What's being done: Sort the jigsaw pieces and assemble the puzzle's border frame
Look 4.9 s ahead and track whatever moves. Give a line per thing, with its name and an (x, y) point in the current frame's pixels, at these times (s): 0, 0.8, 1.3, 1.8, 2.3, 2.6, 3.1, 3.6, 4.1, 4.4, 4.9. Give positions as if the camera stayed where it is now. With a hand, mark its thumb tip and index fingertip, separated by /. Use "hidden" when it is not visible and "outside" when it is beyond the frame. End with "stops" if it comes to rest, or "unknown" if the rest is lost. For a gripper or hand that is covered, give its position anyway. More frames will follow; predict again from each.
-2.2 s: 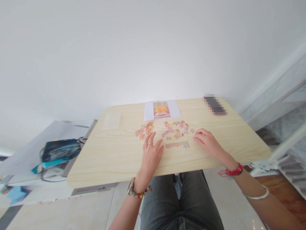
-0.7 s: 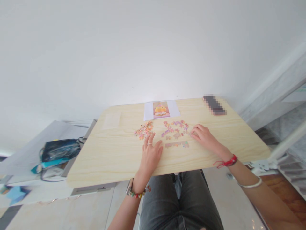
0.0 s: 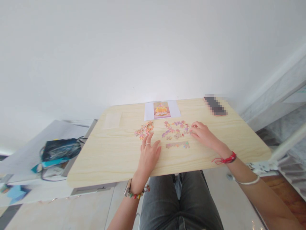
small grey-orange jigsaw piece: (177, 136) (177, 136) (177, 136) (176, 137) (174, 139) (169, 146) (168, 147) (168, 147) hidden hidden hidden
left hand: (158, 146)/(160, 142) (158, 147)/(160, 143) (157, 147)/(159, 143) (158, 147)/(160, 143) (159, 148)/(161, 144) (163, 151)/(166, 148) (165, 148)/(167, 147) (164, 148)/(167, 149) (167, 150)/(166, 145) stops
right hand: (192, 133)/(190, 134) (181, 135)/(181, 135) (185, 131)/(185, 133) (177, 137)/(178, 139) (174, 140)/(175, 140) (170, 148)/(170, 148) (170, 148)/(170, 150) (170, 148)/(170, 152) (183, 144)/(180, 141) (188, 147)/(185, 144) (187, 145)/(185, 143)

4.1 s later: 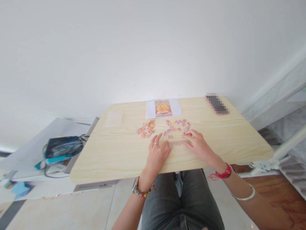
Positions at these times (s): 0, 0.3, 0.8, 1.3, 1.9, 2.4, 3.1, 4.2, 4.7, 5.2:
small greyish jigsaw piece: (193, 132) (193, 132) hidden hidden (194, 132) (184, 145) (170, 148) stops
right hand: (185, 142)/(182, 139) (189, 145)/(187, 143) (189, 144)/(186, 142) (195, 137)/(191, 135) (195, 133)/(194, 134) (187, 146)/(185, 145) (172, 149)/(172, 148) (192, 131)/(189, 132) (186, 132)/(186, 131) (189, 133)/(189, 133)

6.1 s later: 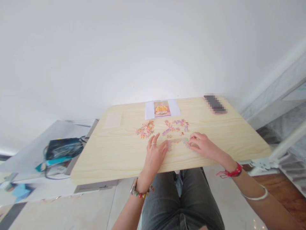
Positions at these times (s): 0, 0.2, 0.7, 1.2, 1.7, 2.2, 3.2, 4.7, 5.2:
small pinkish-grey jigsaw piece: (169, 136) (169, 136) (169, 136) (169, 136) (169, 136) (169, 136) hidden (176, 150) (177, 152)
right hand: (190, 147)/(189, 146) (190, 147)/(189, 147) (188, 146)/(187, 147) (189, 147)/(188, 149) (189, 147)/(185, 146) (189, 143)/(185, 140) (193, 134)/(189, 132) (176, 149)/(176, 150) (179, 154)/(177, 154)

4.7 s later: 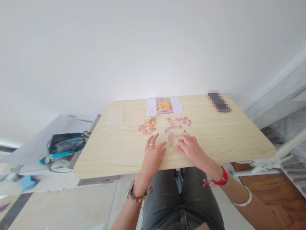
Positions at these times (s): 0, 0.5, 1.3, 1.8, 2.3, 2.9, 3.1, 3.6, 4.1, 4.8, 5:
small pinkish-grey jigsaw piece: (178, 148) (179, 150) (180, 153) (192, 144) stops
small pink jigsaw piece: hidden hidden hidden hidden hidden hidden hidden (172, 128) (172, 129) (173, 146) (172, 146)
left hand: (163, 147)/(166, 143) (166, 150)/(169, 145) (172, 156)/(176, 152) (182, 153)/(186, 149) (185, 154)/(190, 145) (184, 153)/(187, 144) (175, 149)/(177, 141) (160, 144)/(161, 140) (160, 143)/(162, 139) (169, 147)/(171, 146) (168, 148)/(170, 148)
right hand: (178, 147)/(178, 148) (181, 152)/(179, 151) (183, 151)/(184, 152) (193, 145)/(193, 145) (191, 144)/(192, 145) (193, 145)/(192, 147) (193, 137)/(192, 141) (172, 133)/(173, 134) (174, 131)/(175, 132) (174, 145)/(175, 146) (173, 146)/(174, 147)

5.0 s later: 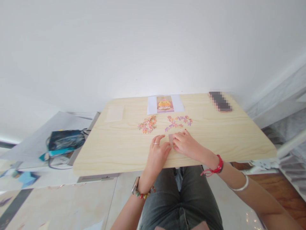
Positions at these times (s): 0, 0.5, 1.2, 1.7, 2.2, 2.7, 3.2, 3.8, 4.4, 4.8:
small pink-orange jigsaw piece: hidden hidden hidden hidden (182, 125) (182, 126) (179, 146) (178, 149) (173, 150) (172, 150)
left hand: (168, 147)/(170, 147) (168, 147)/(170, 146) (168, 147)/(171, 148) (164, 141)/(166, 138) (160, 141)/(162, 138) (160, 142)/(161, 139) (161, 144)/(163, 140) (166, 149)/(169, 147) (170, 150)/(172, 149) (169, 150)/(172, 149)
right hand: (173, 144)/(174, 146) (173, 144)/(174, 145) (173, 145)/(175, 150) (193, 127)/(190, 129) (184, 126)/(182, 127) (181, 128)/(183, 127) (180, 147)/(181, 147) (179, 149)/(181, 150) (173, 148)/(175, 149) (174, 150)/(175, 150)

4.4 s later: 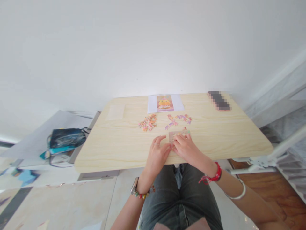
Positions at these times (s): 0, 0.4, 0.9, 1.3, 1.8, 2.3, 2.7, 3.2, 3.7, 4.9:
small purple jigsaw piece: hidden hidden hidden hidden hidden hidden (185, 120) (191, 125) stops
left hand: (170, 147)/(172, 147) (169, 147)/(172, 146) (169, 148)/(171, 148) (170, 147)/(170, 139) (169, 144)/(170, 140) (168, 142)/(170, 138) (168, 142)/(168, 137) (165, 143)/(166, 138) (163, 143)/(165, 139) (159, 141)/(160, 138)
right hand: (173, 146)/(174, 147) (174, 148)/(175, 148) (173, 148)/(173, 150) (189, 141)/(185, 131) (190, 141)/(186, 132) (187, 127)/(185, 128) (185, 126)/(185, 127) (192, 128)/(192, 129) (195, 126)/(196, 128) (180, 115)/(179, 117)

